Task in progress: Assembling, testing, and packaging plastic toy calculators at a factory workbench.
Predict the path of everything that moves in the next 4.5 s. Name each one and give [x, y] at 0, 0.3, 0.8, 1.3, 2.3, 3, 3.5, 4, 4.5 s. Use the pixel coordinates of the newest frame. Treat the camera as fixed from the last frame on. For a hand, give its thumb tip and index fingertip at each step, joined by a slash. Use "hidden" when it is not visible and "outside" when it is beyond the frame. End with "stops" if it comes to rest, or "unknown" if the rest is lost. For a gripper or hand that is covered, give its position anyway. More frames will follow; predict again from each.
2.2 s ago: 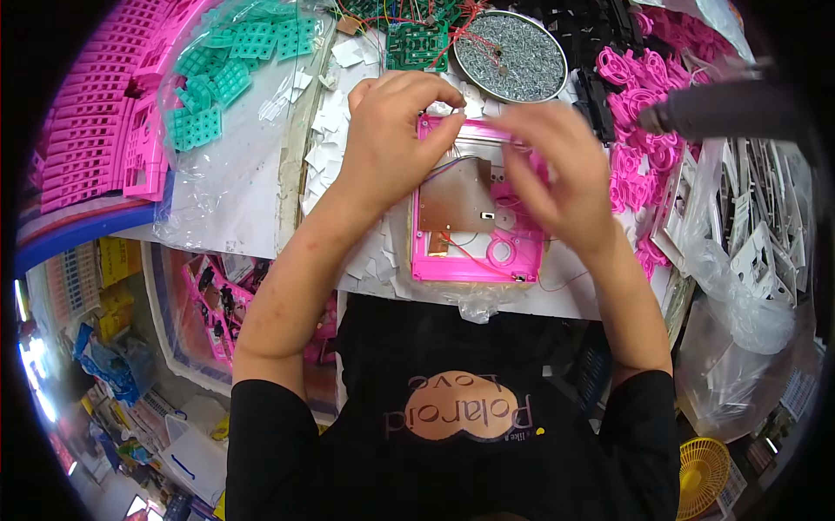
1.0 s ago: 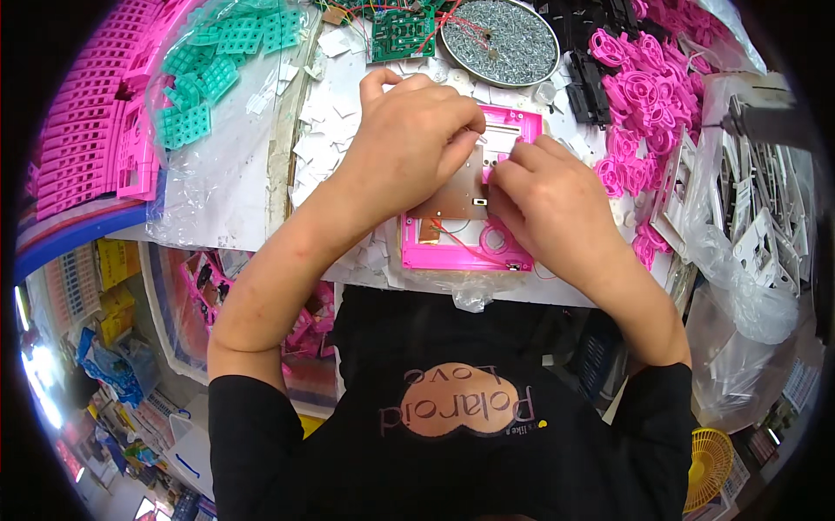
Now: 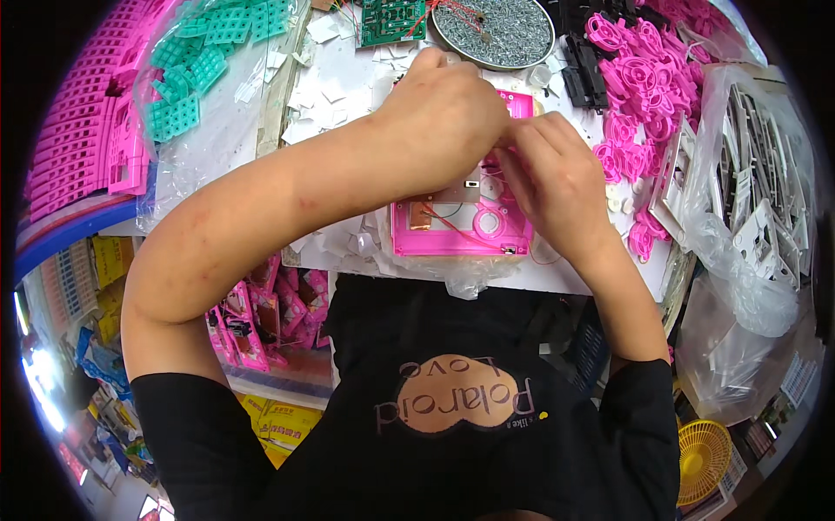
left hand: [474, 134]/[467, 131] [475, 127]/[460, 123] [479, 127]/[472, 121] [472, 123]/[479, 119] [334, 116]/[329, 113] [402, 85]/[377, 82] [430, 98]/[426, 89] [447, 131]/[449, 102] [446, 123]/[441, 119]
right hand: [502, 153]/[508, 141] [499, 143]/[506, 133] [504, 176]/[500, 154] [493, 172]/[484, 143] [495, 192]/[484, 143] [495, 194]/[485, 145] [498, 163]/[490, 128] [474, 129]/[481, 116] [477, 134]/[481, 109]

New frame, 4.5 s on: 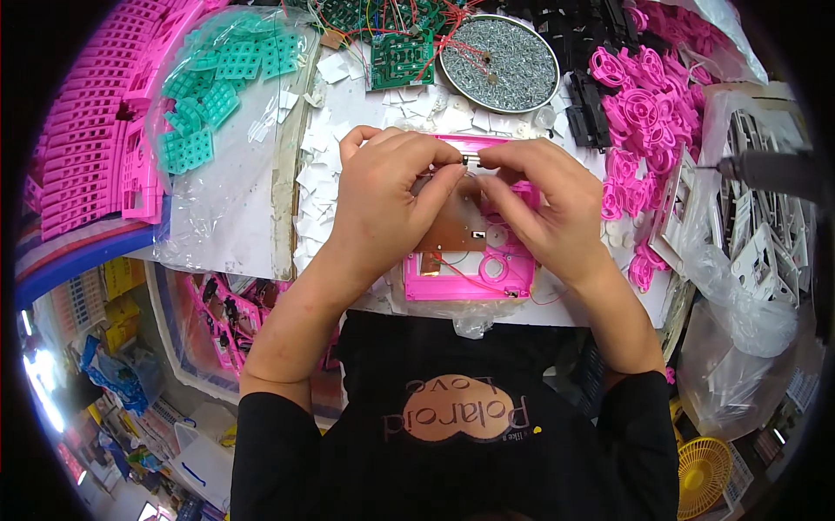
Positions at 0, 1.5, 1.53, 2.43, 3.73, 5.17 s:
black plastic mechanism: hidden hidden hidden [626, 10] [466, 191] [461, 193]
left hand: [455, 173]/[451, 169] [456, 186]/[459, 181] [457, 187]/[460, 182] [431, 167]/[432, 155] [431, 190]/[435, 179] [436, 189]/[426, 183]
right hand: [485, 185]/[489, 160] [503, 221]/[489, 166] [503, 221]/[489, 166] [628, 14]/[639, 12] [492, 207]/[489, 172] [493, 235]/[473, 186]

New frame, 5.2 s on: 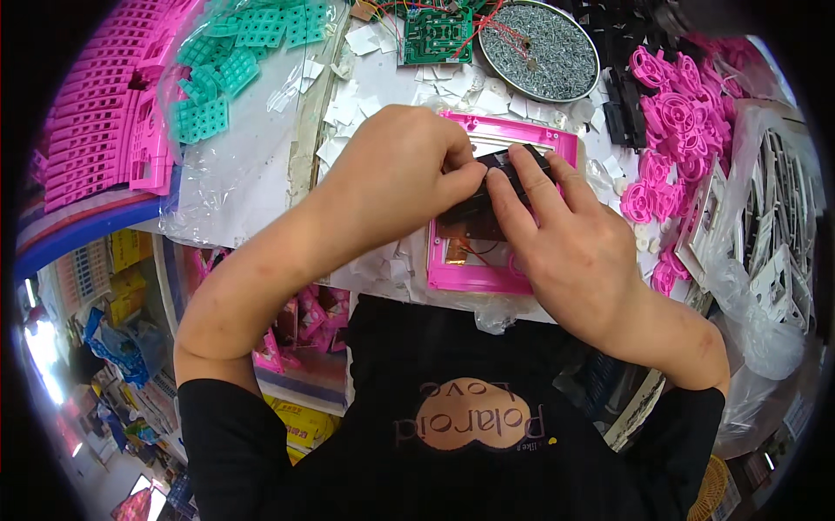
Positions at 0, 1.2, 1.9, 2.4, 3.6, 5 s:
dark gray electric screwdriver: [705, 16] [798, 195] [770, 157] [757, 303] [731, 239] [724, 283]
left hand: [468, 173]/[456, 166] [542, 62]/[533, 51] [562, 126]/[550, 109] [517, 220]/[522, 211] [496, 214]/[488, 175] [508, 221]/[491, 172]

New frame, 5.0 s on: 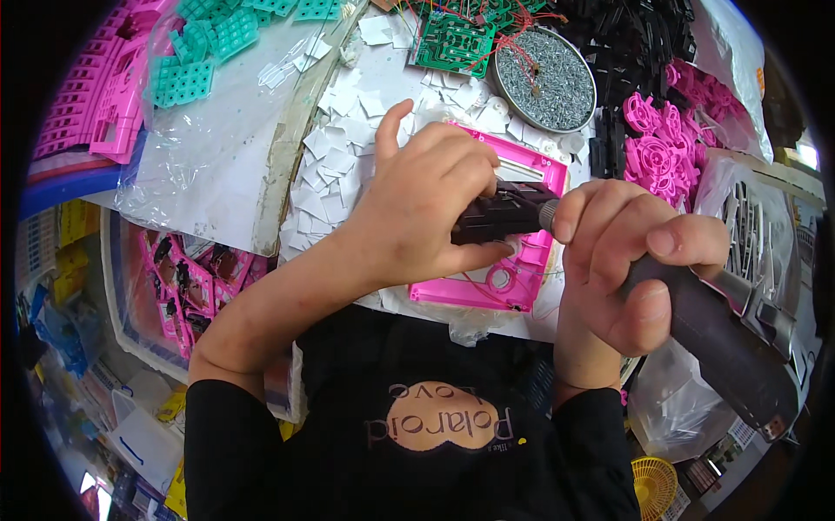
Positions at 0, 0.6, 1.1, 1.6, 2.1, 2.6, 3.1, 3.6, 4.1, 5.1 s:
black plastic mechanism: [496, 211] [505, 208] [503, 208] [500, 210] [498, 210] [499, 210] [510, 209] [514, 177] [509, 164] [546, 177]
dark gray electric screwdriver: [691, 313] [714, 301] [707, 297] [691, 306] [685, 320] [678, 327] [733, 196] [782, 139] [782, 139] [721, 128]
left hand: [493, 239]/[489, 191] [500, 220]/[509, 176] [475, 235]/[483, 188] [473, 240]/[481, 192] [482, 239]/[487, 192] [484, 245]/[491, 197] [474, 243]/[488, 198] [468, 221]/[454, 133] [468, 217]/[490, 157] [562, 87]/[544, 77]
right hand: [644, 320]/[670, 237] [714, 330]/[734, 256] [694, 304]/[706, 215] [651, 296]/[670, 200] [622, 313]/[646, 231] [578, 307]/[608, 239] [593, 250]/[657, 86] [552, 167]/[541, 178] [529, 198]/[541, 156] [762, 125]/[737, 39]

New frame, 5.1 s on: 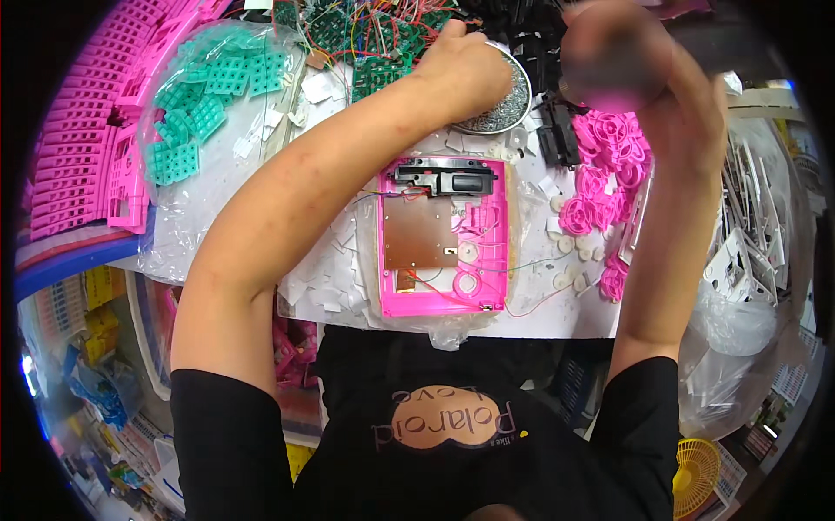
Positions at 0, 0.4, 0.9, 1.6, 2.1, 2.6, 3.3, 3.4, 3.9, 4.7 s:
pink toy casing with brown circuit board: [444, 238] [444, 238] [444, 238] [444, 238] [452, 223] [220, 397] hidden hidden hidden hidden
black plastic mechanism: [444, 180] [444, 180] [444, 180] [468, 183] [454, 168] [203, 359] hidden hidden hidden hidden
dark gray electric screwdriver: [626, 65] [692, 161] [681, 205] [647, 121] [686, 78] [686, 128] stops
small round pink plastic knob: hidden hidden hidden hidden hidden [566, 82] [466, 245] [465, 244] [473, 248] [459, 250]
left hand: [496, 88]/[479, 84] [468, 201]/[464, 191] [475, 211]/[467, 205] [460, 202]/[460, 176] [452, 188]/[459, 159] [213, 380]/[208, 343] [445, 305]/[464, 264] [445, 307]/[463, 265] [342, 197]/[345, 160] [129, 92]/[126, 74]
right hand: [641, 33]/outside [612, 166]/[626, 48] [632, 218]/[634, 79] [515, 111]/[525, 88] [615, 52]/[586, 23] [569, 86]/[573, 66] [482, 242]/[470, 219] [485, 242]/[478, 220] [489, 236]/[489, 228] [481, 237]/[477, 204]

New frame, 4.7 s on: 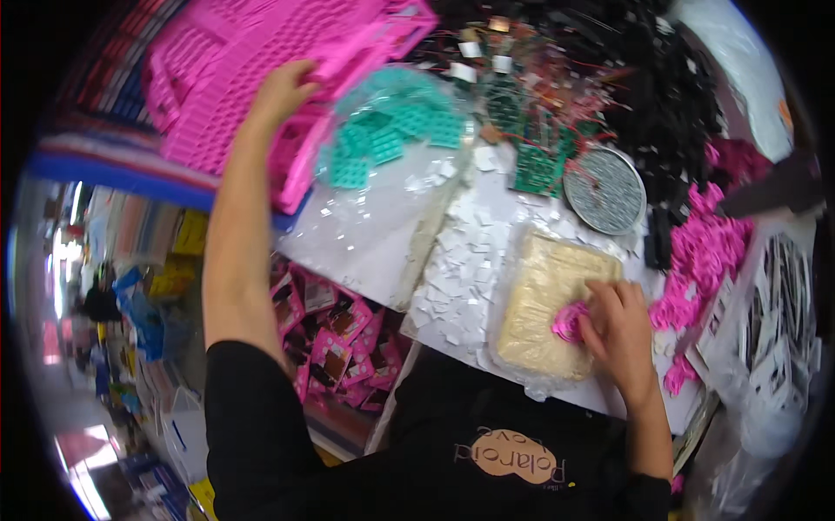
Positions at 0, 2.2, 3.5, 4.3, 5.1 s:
small round pink plastic knob: [571, 322] hidden hidden hidden [591, 311]
empty pink toy casing with keypad grid: [307, 130] [532, 262] [550, 287] [542, 294] [513, 260]
white printed faceplate: hidden [573, 300] [527, 301] [528, 312] [504, 280]
left hand: [316, 86]/[314, 67] [416, 267]/[502, 248] [484, 288]/[473, 201] [487, 305]/[474, 219] [430, 210]/[462, 214]
right hand: [590, 316]/[596, 289] [625, 280]/[625, 232] [579, 296]/[568, 253] [564, 308]/[563, 251] [535, 362]/[534, 306]

